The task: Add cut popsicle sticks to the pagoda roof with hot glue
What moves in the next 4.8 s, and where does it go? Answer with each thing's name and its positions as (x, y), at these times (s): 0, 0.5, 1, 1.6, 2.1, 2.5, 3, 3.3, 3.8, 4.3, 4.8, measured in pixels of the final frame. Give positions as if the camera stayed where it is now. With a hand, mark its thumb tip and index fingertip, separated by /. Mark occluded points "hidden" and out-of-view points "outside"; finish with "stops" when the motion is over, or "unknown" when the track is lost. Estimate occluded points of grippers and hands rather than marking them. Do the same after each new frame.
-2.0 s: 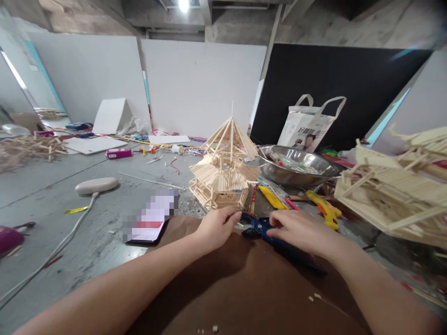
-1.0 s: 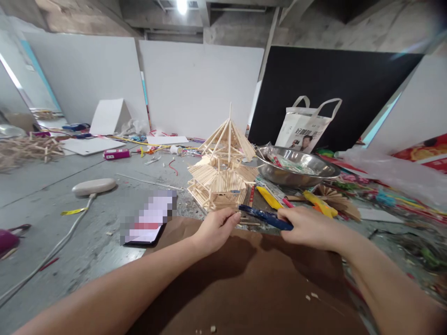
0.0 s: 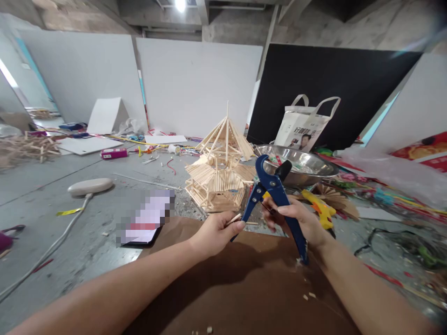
blue ratchet cutter: (272, 194) (275, 191) (268, 202) (247, 220) (248, 216) (251, 208) (250, 210) stops
short wooden stick: (235, 219) (240, 218) (234, 204) (249, 232) (249, 226) (239, 214) (235, 210) stops
left hand: (245, 222)/(231, 233) (246, 220)/(242, 230) (237, 206)/(242, 210) (251, 235)/(244, 247) (245, 228)/(249, 237) (237, 217)/(240, 224) (235, 213)/(239, 217) stops
right hand: (277, 209)/(272, 208) (278, 216)/(253, 201) (262, 214)/(263, 214) (251, 236)/(242, 219) (252, 234)/(246, 222) (255, 226)/(248, 212) (255, 226)/(245, 205) stops

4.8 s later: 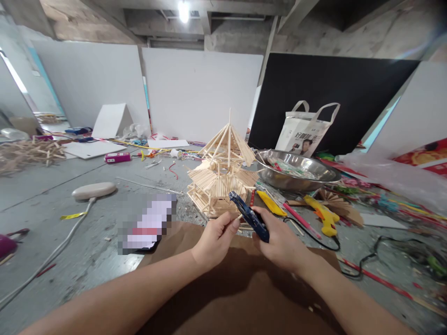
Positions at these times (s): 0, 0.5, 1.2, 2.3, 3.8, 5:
left hand: (238, 222)/(243, 226) (239, 221)/(243, 228) (240, 220)/(241, 226) (233, 215)/(232, 226) (231, 217)/(235, 221) (233, 217)/(235, 224)

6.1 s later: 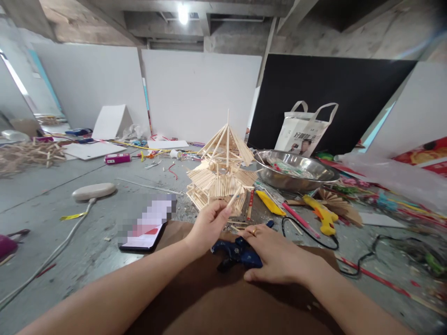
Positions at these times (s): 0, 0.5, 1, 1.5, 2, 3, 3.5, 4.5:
blue ratchet cutter: (243, 254) (251, 263) stops
short wooden stick: (232, 200) (232, 213) (232, 226) (232, 238) stops
long wooden stick: hidden hidden hidden hidden (237, 167) (226, 162) (225, 152) (223, 148)
left hand: (231, 207)/(231, 217) (229, 234)/(221, 240) (229, 234)/(219, 236) (231, 228)/(225, 230) (249, 185)/(248, 196) (228, 180)/(226, 190) (223, 167)/(226, 173) (223, 164)/(224, 174)
right hand: (248, 280)/(240, 244) (252, 223)/(247, 223) (245, 221)/(245, 223) (255, 225)/(253, 227) (246, 189)/(246, 192) stops

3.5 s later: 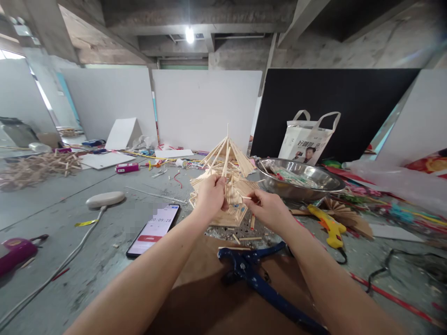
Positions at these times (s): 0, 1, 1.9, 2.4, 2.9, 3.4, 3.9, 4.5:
right hand: (246, 199)/(247, 203) (244, 200)/(245, 200) (234, 181)/(231, 166) (228, 179)/(223, 161) (228, 180)/(221, 162) stops

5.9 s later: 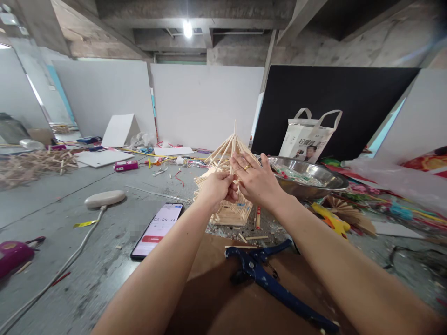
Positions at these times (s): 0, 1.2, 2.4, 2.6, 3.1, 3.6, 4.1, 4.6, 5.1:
blue ratchet cutter: (259, 273) (259, 273) (274, 247) (291, 222) (286, 201) (289, 203) (270, 220) (263, 228) (263, 229)
long wooden stick: (233, 155) (233, 160) (234, 173) (239, 179) (248, 196) (264, 207) (256, 198) (256, 199) (263, 203)
left hand: (234, 176)/(239, 180) (236, 178)/(235, 182) (233, 199)/(229, 205) (238, 202)/(234, 209) (249, 223)/(246, 228) (257, 231)/(253, 238) (250, 223)/(246, 229) (254, 225)/(249, 227) (254, 226)/(246, 226)
right hand: (240, 180)/(230, 159) (276, 183)/(269, 167) (293, 254)/(285, 251) (308, 237)/(303, 239) (288, 224)/(274, 207) (281, 240)/(261, 221) (277, 237)/(267, 213) (279, 245)/(263, 218) (280, 248)/(263, 221)

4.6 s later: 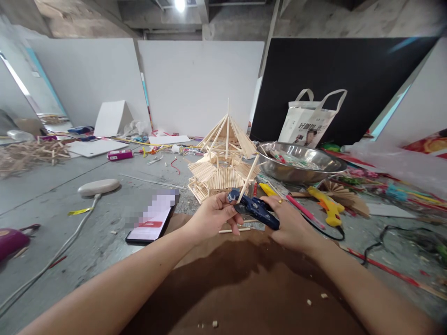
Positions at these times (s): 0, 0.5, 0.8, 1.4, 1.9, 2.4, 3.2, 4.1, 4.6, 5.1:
long wooden stick: (248, 180) (254, 184) (255, 184) (257, 184) (255, 180) (252, 183) stops
left hand: (244, 206)/(240, 209) (244, 206)/(238, 207) (241, 206)/(239, 207) (240, 207)/(237, 206) (240, 205)/(237, 208) (235, 203)/(232, 213) (239, 204)/(235, 214) stops
right hand: (272, 226)/(257, 201) (273, 228)/(257, 204) (273, 229)/(257, 205) (271, 230)/(258, 212) (271, 230)/(261, 220) (264, 229)/(255, 215) (266, 230)/(255, 215) (265, 230)/(259, 219) (265, 230)/(253, 212) (264, 230)/(254, 210)

